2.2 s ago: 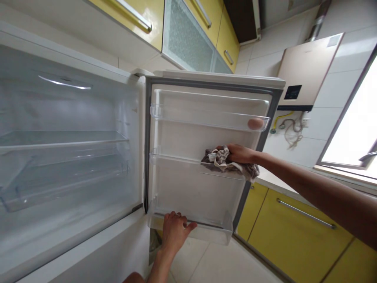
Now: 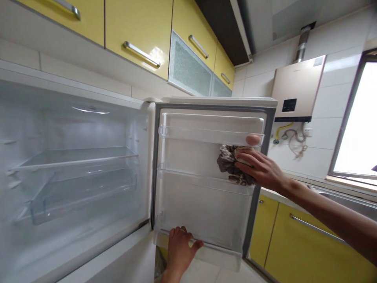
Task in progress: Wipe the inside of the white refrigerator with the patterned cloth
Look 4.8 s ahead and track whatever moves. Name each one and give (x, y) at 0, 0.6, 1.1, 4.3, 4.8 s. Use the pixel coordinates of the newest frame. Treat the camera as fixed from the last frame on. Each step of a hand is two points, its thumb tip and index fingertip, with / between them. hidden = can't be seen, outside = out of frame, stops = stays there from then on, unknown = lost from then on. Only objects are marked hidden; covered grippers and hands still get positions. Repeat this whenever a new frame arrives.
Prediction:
patterned brown and cream cloth: (233, 164) (222, 161) (162, 156) hidden (204, 127)
right hand: (243, 168)/(233, 166) (225, 164)/(216, 163) (166, 160)/(161, 157) unknown

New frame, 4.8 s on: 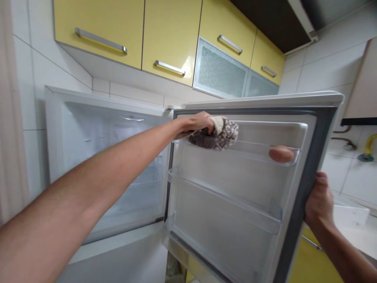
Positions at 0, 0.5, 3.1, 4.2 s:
patterned brown and cream cloth: (217, 134) (241, 139) hidden (129, 207)
left hand: (211, 131)/(214, 131) (238, 132)/(235, 133) unknown
right hand: (319, 172)/(303, 179) (320, 174)/(302, 181) (135, 247)/(132, 244) (134, 249)/(132, 246)

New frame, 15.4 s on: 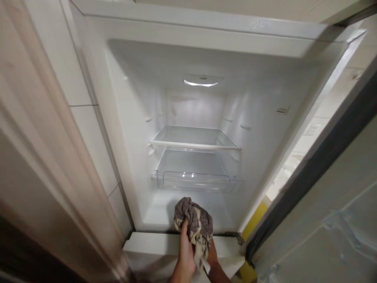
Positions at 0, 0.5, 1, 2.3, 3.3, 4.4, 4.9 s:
patterned brown and cream cloth: (194, 222) (153, 234) (181, 262) outside outside outside outside
left hand: (191, 218)/(198, 216) (166, 243)/(158, 235) (164, 279)/(166, 244) outside outside outside outside

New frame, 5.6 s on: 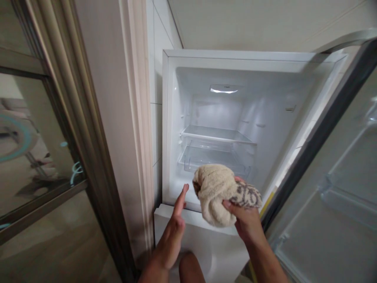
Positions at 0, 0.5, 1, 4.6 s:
patterned brown and cream cloth: (221, 194) (208, 152) (193, 153) (198, 149)
left hand: (180, 220)/(186, 189) (197, 170)/(197, 157) (200, 165)/(194, 155) (206, 162)/(194, 157)
right hand: (224, 200)/(232, 179) (206, 150)/(207, 146) (192, 156)/(189, 153) (195, 147)/(196, 146)

